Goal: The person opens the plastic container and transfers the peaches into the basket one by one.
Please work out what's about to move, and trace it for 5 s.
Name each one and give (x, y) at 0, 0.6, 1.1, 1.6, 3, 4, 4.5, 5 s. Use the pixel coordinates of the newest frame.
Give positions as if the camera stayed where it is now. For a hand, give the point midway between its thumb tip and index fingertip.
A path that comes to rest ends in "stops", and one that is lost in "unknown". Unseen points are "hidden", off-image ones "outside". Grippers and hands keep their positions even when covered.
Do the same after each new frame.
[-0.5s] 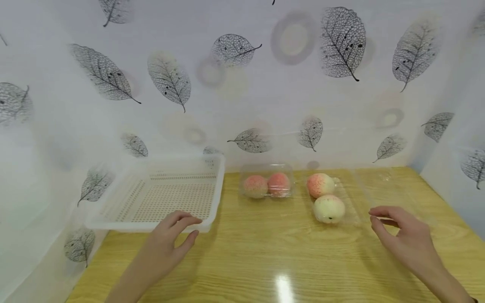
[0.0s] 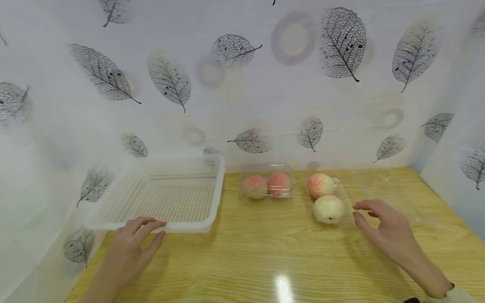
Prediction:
pink and yellow peach: (329, 210) (327, 209) (328, 209) (330, 208) (332, 206) (335, 199) (332, 194) (325, 193)
left hand: (164, 231) (165, 228) (157, 226) (152, 229) (153, 228) (150, 227) (145, 228) (145, 228)
right hand: (355, 213) (334, 205) (331, 202) (330, 204) (329, 205) (333, 197) (331, 192) (324, 191)

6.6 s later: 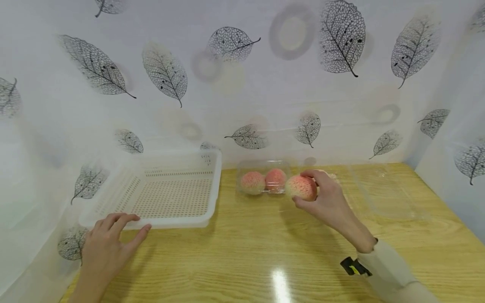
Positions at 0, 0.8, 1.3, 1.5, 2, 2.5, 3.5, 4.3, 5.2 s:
pink and yellow peach: (301, 189) (285, 191) (274, 187) (269, 187) (258, 185) (246, 185) (221, 187) (202, 191) (188, 197)
right hand: (298, 188) (282, 190) (270, 187) (265, 186) (255, 185) (242, 185) (217, 188) (198, 191) (185, 198)

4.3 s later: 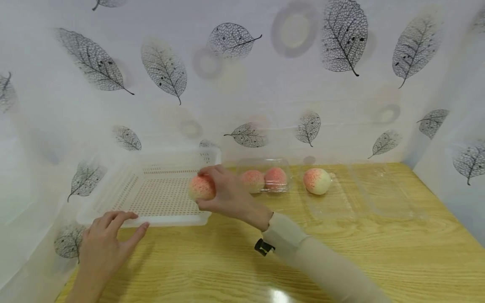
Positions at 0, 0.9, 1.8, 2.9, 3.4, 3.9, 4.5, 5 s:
pink and yellow peach: (202, 189) (188, 196) (178, 202) (174, 206) (174, 208) (174, 208) stops
right hand: (197, 189) (184, 197) (172, 203) stops

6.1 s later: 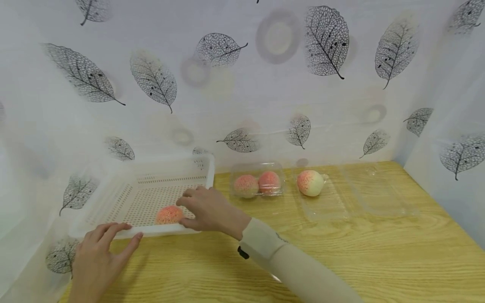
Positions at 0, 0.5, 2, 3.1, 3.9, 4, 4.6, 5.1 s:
right hand: (178, 214) (182, 215) (207, 209) (231, 203) (245, 197) (248, 195) (260, 193) (276, 184)

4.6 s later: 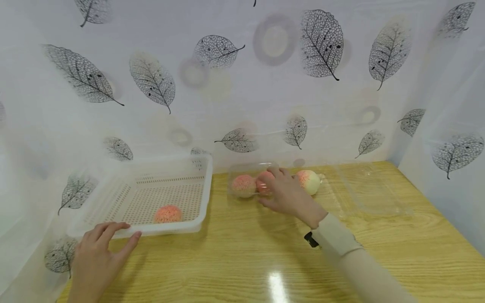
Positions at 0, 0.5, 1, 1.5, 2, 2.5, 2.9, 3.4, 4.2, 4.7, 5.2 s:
pink and yellow peach: (308, 181) (308, 181) (308, 181) (304, 181) (309, 188) (315, 193) (317, 195) (317, 195) (323, 197) (320, 196) (318, 194)
right hand: (257, 192) (273, 183) (289, 179) (296, 178) (305, 183) (309, 187) (312, 192) (311, 191) (321, 198) (319, 198) (315, 195)

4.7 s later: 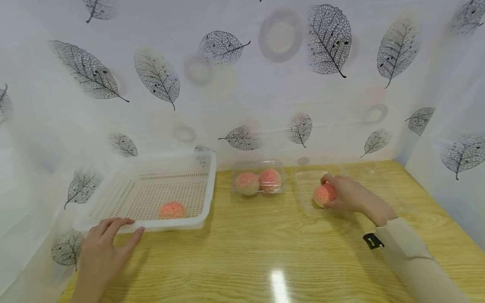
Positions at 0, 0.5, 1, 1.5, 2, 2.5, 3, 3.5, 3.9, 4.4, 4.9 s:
pink and yellow peach: (325, 195) (323, 193) (320, 191) (319, 190) (318, 190) (318, 189) (319, 185) (318, 183) (315, 182) (309, 181) (301, 182)
right hand: (323, 197) (319, 194) (317, 191) (315, 189) (314, 189) (314, 188) (315, 185) (314, 184) (311, 182) (306, 182) (296, 183)

